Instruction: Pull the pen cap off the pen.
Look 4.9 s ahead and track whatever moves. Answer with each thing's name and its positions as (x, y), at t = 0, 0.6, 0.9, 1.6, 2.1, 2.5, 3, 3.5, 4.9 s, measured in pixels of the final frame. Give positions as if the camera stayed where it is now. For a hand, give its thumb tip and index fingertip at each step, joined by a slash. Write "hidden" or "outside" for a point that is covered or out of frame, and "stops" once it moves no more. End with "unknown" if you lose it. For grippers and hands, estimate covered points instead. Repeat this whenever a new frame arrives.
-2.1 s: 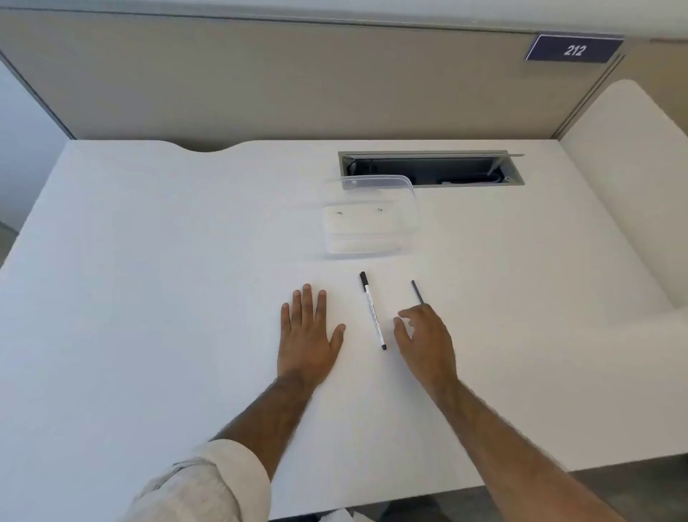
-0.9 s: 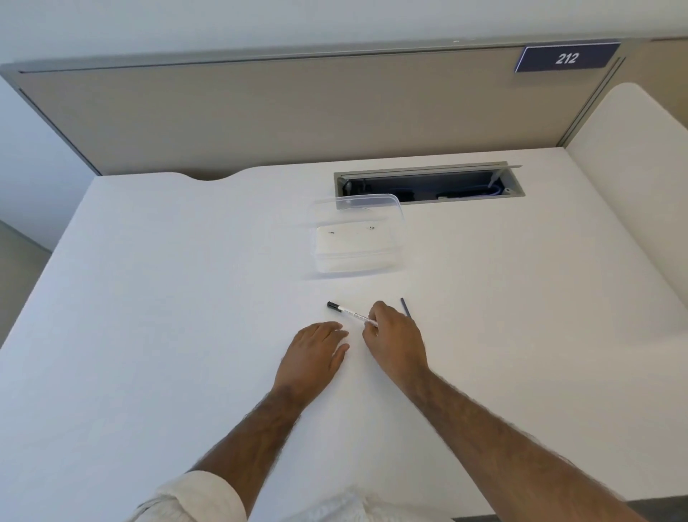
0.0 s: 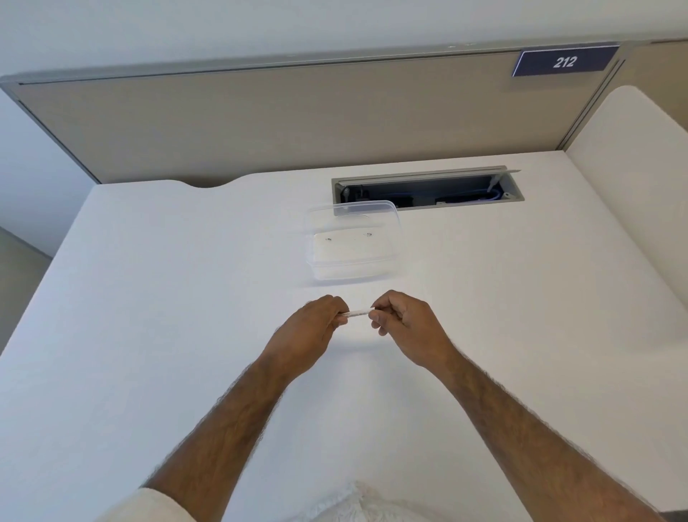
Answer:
white pen barrel with black cap: (344, 315) (331, 316) (329, 311) (327, 311) (328, 310) (324, 312) (326, 300) stops
left hand: (339, 314)/(343, 320) (356, 311)/(351, 320) (354, 306)/(352, 315) (358, 308)/(351, 316) (358, 301)/(354, 311) (358, 308)/(349, 314) (364, 292)/(355, 304) stops
right hand: (374, 313)/(374, 318) (377, 308)/(379, 324) (378, 304)/(379, 322) (375, 307)/(378, 321) (377, 300)/(378, 308) (374, 297)/(380, 319) (374, 295)/(377, 305) (373, 291)/(380, 320) (377, 298)/(374, 300)

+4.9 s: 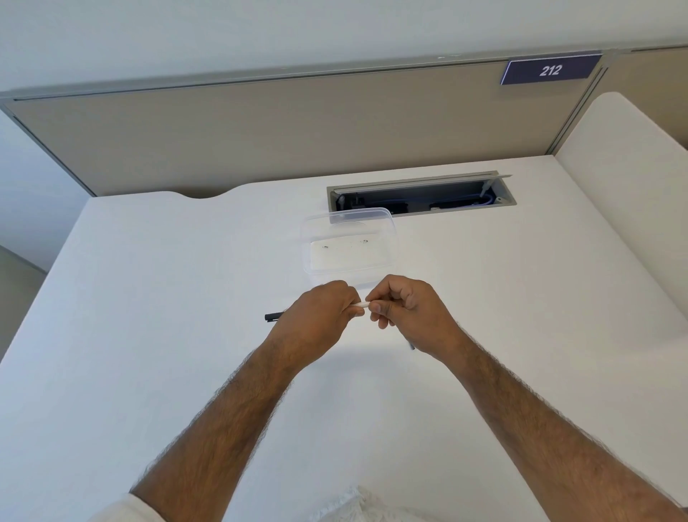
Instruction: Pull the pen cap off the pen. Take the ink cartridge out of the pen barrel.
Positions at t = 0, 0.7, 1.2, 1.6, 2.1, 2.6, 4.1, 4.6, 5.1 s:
white pen barrel with black cap: (321, 310) (322, 309) (319, 309) (323, 307) (330, 310) (325, 309) (354, 314) (366, 297) (355, 306)
short black pen end cap: hidden (374, 300) (376, 294) (380, 288) (391, 325) (388, 323) hidden hidden hidden
left hand: (360, 303)/(353, 311) (354, 302)/(361, 304) (347, 299)/(354, 299) (346, 296)/(351, 298) (340, 304)/(339, 305) (334, 304)/(334, 304) (349, 318)/(352, 313) (330, 304)/(340, 304) (317, 307)/(326, 307)
right hand: (375, 305)/(372, 307) (379, 304)/(370, 299) (384, 295)/(376, 292) (390, 289)/(382, 287) (401, 330)/(397, 330) (394, 331)/(394, 325) (363, 300)/(352, 313) (360, 308)/(353, 306) (356, 314)/(354, 318)

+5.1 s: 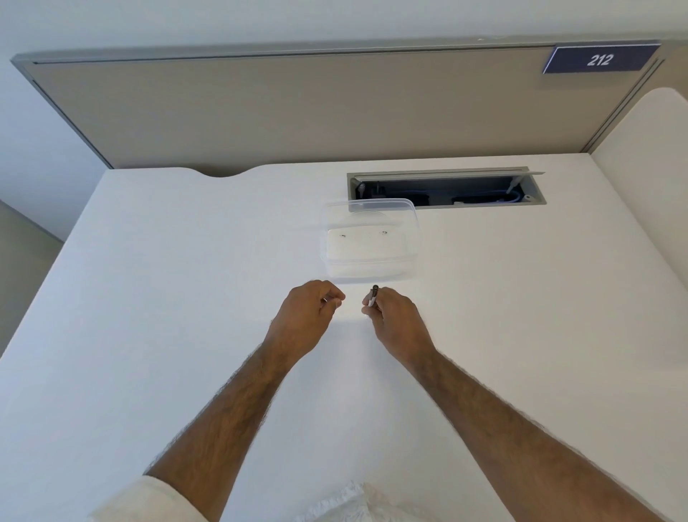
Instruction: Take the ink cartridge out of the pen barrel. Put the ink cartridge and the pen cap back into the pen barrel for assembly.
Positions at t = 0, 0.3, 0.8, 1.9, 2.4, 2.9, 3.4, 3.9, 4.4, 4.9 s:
white pen barrel with black cap: (372, 299) (375, 308) (371, 304) (345, 292) (331, 282) (328, 292) (330, 314) (342, 331) (345, 328) (347, 325)
dark ink cartridge: hidden hidden hidden (366, 323) (369, 323) (377, 320) (375, 313) stops
left hand: (334, 299)/(343, 299) (340, 304)/(349, 304) (370, 311)/(368, 300) (344, 287)/(344, 286) (327, 276)/(329, 275) (324, 283)/(325, 284) (330, 308)/(328, 313) (337, 322)/(336, 324) (333, 325)/(337, 329) (329, 321)/(328, 332)
right hand: (373, 308)/(370, 312) (376, 313)/(375, 317) (370, 310)/(373, 317) (370, 328)/(368, 331) (378, 332)/(376, 332) (384, 322)/(383, 324) (338, 327)/(343, 331) (344, 331)/(348, 337) (346, 326)/(351, 332) (350, 329)/(354, 328)

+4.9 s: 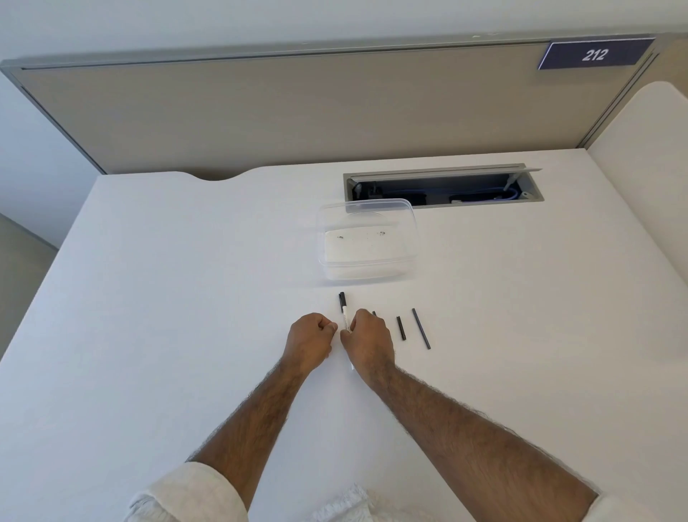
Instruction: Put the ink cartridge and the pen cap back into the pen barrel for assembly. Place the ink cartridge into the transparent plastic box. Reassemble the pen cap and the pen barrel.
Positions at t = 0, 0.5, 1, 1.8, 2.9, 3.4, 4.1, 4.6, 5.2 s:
dark ink cartridge: (374, 313) (374, 313) (376, 318) (365, 255) (361, 229) stops
dark blue ink cartridge: (421, 328) (421, 328) (421, 328) (421, 328) (421, 328) (421, 328) (421, 324) (421, 321) (426, 275)
left hand: (329, 324)/(328, 336) (326, 325)/(329, 334) (310, 322)/(295, 296) (307, 323)/(292, 295) (308, 324)/(292, 295) (318, 336)/(326, 315) (333, 321)/(339, 323) (332, 321)/(338, 321) (340, 314)/(345, 314)
right hand: (350, 332)/(354, 331) (346, 331)/(355, 333) (380, 319)/(382, 322) (379, 255)/(380, 261) (356, 318)/(362, 320) (353, 334)/(357, 334) (402, 307)/(404, 315) (432, 326)/(428, 328) (427, 290)/(424, 282)

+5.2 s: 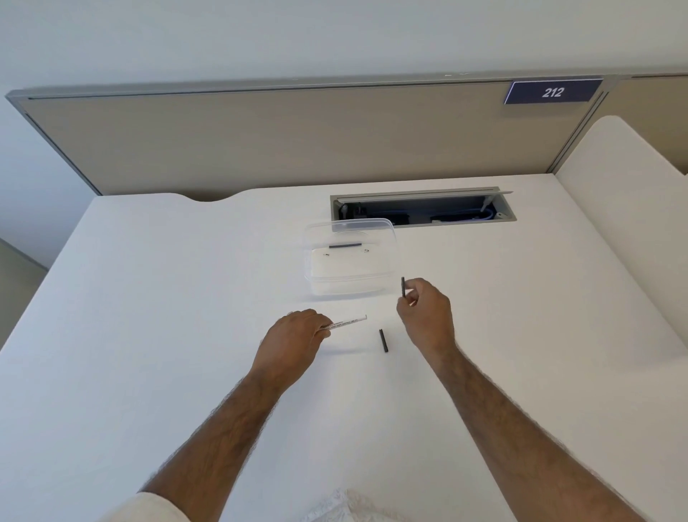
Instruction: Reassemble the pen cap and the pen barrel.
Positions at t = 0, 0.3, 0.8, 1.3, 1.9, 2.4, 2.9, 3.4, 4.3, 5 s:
white pen barrel with black cap: (327, 328) (325, 320) (322, 318) (322, 315) (322, 315) (328, 311) (325, 314) stops
short black pen end cap: (384, 340) (384, 340) (384, 340) (384, 340) (384, 340) (384, 340) (384, 340) (384, 337) (377, 288) (371, 301)
dark blue ink cartridge: (403, 287) (383, 292) (382, 293) (380, 288) (380, 286) hidden hidden hidden hidden hidden
left hand: (323, 325)/(328, 326) (320, 321)/(324, 319) (318, 319)/(322, 319) (316, 316)/(321, 319) (318, 315)/(322, 319) (329, 312)/(335, 311) (329, 315)/(329, 312) (324, 319)/(326, 318) (325, 318)/(328, 314) (324, 323)/(327, 321)
right hand: (406, 302)/(402, 294) (384, 295)/(383, 293) (382, 291)/(381, 289) (380, 284)/(381, 287) (380, 283)/(379, 286) (352, 303)/(350, 294) (387, 307)/(386, 307) (392, 337)/(392, 339) (387, 293)/(385, 292) (380, 301)/(375, 301)

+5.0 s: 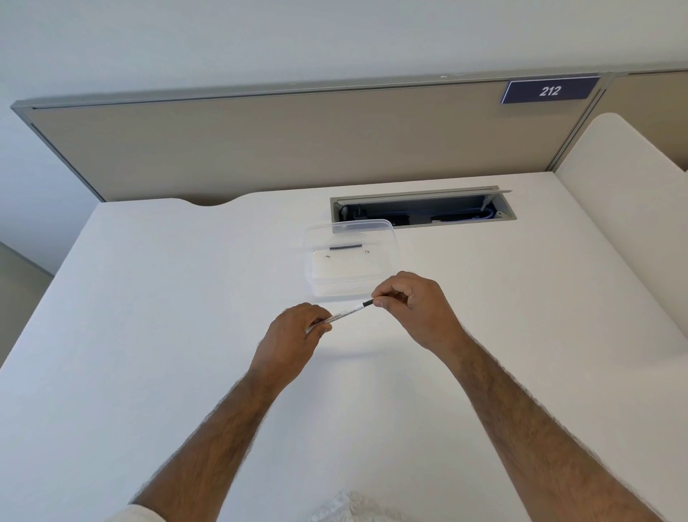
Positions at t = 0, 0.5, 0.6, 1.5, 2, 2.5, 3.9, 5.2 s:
white pen barrel with black cap: (326, 321) (326, 318) (329, 316) (338, 308) stops
left hand: (325, 324)/(328, 322) (329, 318)/(330, 315) (330, 317)/(333, 314) (335, 308)/(336, 315) (343, 308)/(342, 317) (349, 311)/(342, 320) (348, 313)/(348, 323) (349, 323)/(347, 290)
right hand: (380, 302)/(374, 301) (379, 304)/(370, 297) (380, 303)/(370, 297) (384, 292)/(380, 306) (378, 294)/(383, 318) (377, 297)/(382, 319) (385, 294)/(394, 320) (363, 336)/(368, 342)

